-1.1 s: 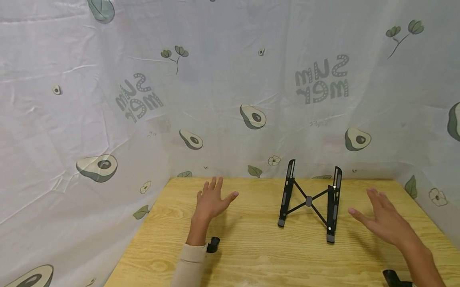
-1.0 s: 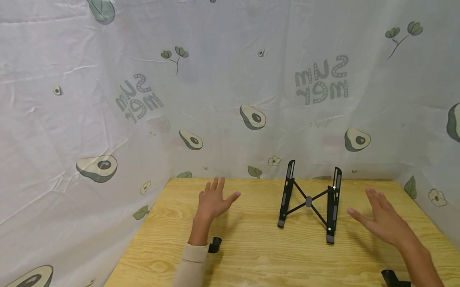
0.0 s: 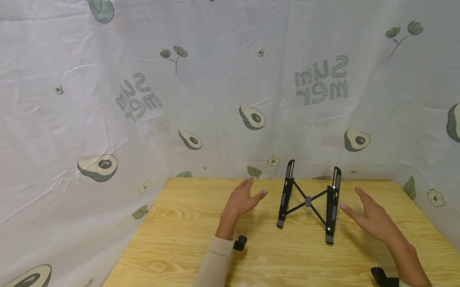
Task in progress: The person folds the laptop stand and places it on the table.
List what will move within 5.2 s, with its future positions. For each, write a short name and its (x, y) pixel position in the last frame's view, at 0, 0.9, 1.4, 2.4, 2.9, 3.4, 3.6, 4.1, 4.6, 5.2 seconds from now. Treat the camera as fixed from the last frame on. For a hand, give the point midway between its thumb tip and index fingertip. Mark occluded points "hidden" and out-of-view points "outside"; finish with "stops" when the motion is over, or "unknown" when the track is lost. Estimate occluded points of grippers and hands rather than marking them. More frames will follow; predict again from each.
left hand: (254, 184) (265, 184) (276, 185) (282, 185) stops
right hand: (344, 194) (337, 193) (333, 192) stops

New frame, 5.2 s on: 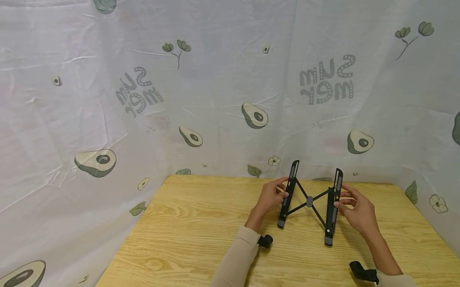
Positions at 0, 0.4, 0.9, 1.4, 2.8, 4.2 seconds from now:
left hand: (283, 185) (284, 186) (285, 186) (286, 186) (290, 187) (294, 189)

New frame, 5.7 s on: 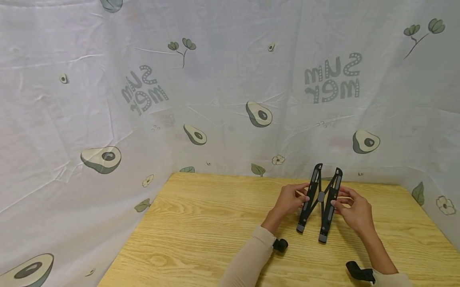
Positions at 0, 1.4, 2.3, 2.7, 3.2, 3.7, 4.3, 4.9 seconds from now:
left hand: (304, 190) (311, 193) (311, 194) (310, 195) (309, 204) (308, 211) (305, 215) (303, 216)
right hand: (329, 195) (323, 193) (322, 194) (322, 194) (324, 191) (325, 186) (327, 177) (328, 177)

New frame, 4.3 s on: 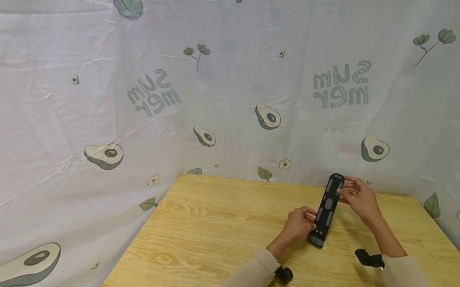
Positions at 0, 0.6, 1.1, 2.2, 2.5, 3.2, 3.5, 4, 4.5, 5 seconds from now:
left hand: (311, 221) (310, 221) (309, 220) (307, 218) (306, 217) (305, 216) (305, 216) (304, 215) stops
right hand: (334, 183) (336, 183) (338, 185) (340, 189) (341, 190) (342, 193) (343, 197) (343, 198) (342, 200) (343, 202)

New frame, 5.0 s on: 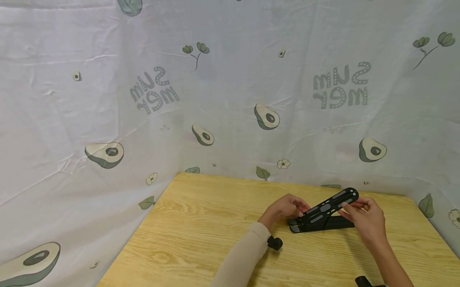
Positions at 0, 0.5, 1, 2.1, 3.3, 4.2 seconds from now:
right hand: (340, 202) (339, 204) (339, 205) (341, 211) (348, 216) (344, 219)

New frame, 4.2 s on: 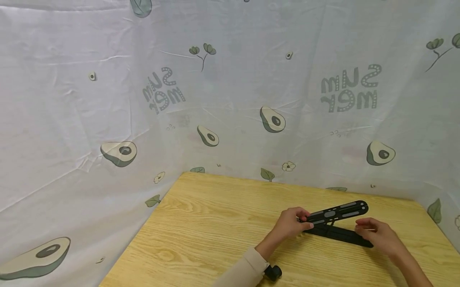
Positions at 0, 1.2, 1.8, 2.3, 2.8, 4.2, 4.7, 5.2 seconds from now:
black folding laptop stand: (330, 216) (329, 215) (327, 214) (325, 213) (324, 213) (322, 213) stops
left hand: (307, 221) (306, 221) (303, 216) (302, 212) (301, 211) (301, 206) stops
right hand: (349, 223) (354, 225) (353, 231) (352, 234) (349, 237) (341, 246) (337, 250) (331, 251)

